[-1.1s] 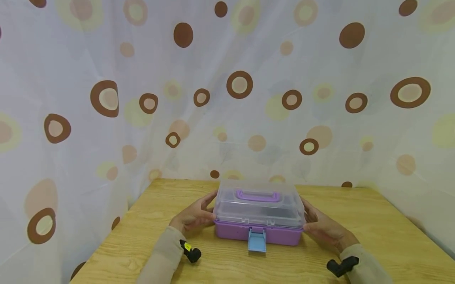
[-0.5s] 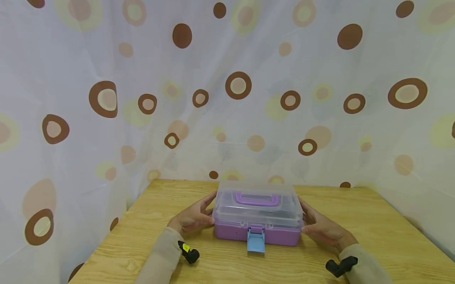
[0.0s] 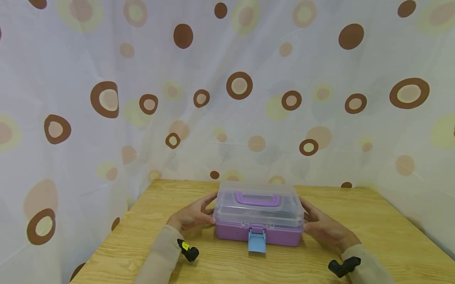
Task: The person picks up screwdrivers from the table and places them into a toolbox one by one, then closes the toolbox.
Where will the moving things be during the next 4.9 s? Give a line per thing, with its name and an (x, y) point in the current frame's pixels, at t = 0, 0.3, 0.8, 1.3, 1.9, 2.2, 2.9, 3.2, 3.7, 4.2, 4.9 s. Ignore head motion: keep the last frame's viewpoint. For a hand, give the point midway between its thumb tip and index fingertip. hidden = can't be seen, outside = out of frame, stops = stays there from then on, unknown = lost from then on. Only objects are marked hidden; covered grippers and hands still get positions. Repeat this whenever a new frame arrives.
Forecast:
light blue toolbox latch: (257, 243) (257, 243) (257, 243) (257, 243) (257, 243) (257, 243) (258, 243) (259, 242) (260, 238) (259, 231) (259, 228)
left hand: (225, 203) (224, 201) (231, 189) (249, 200) (255, 215) (254, 220) (257, 223) (258, 221) (258, 217) (258, 212) (259, 211)
right hand: (300, 206) (301, 204) (312, 210) (301, 237) (275, 244) (272, 243) (270, 242) (269, 242) (268, 239) stops

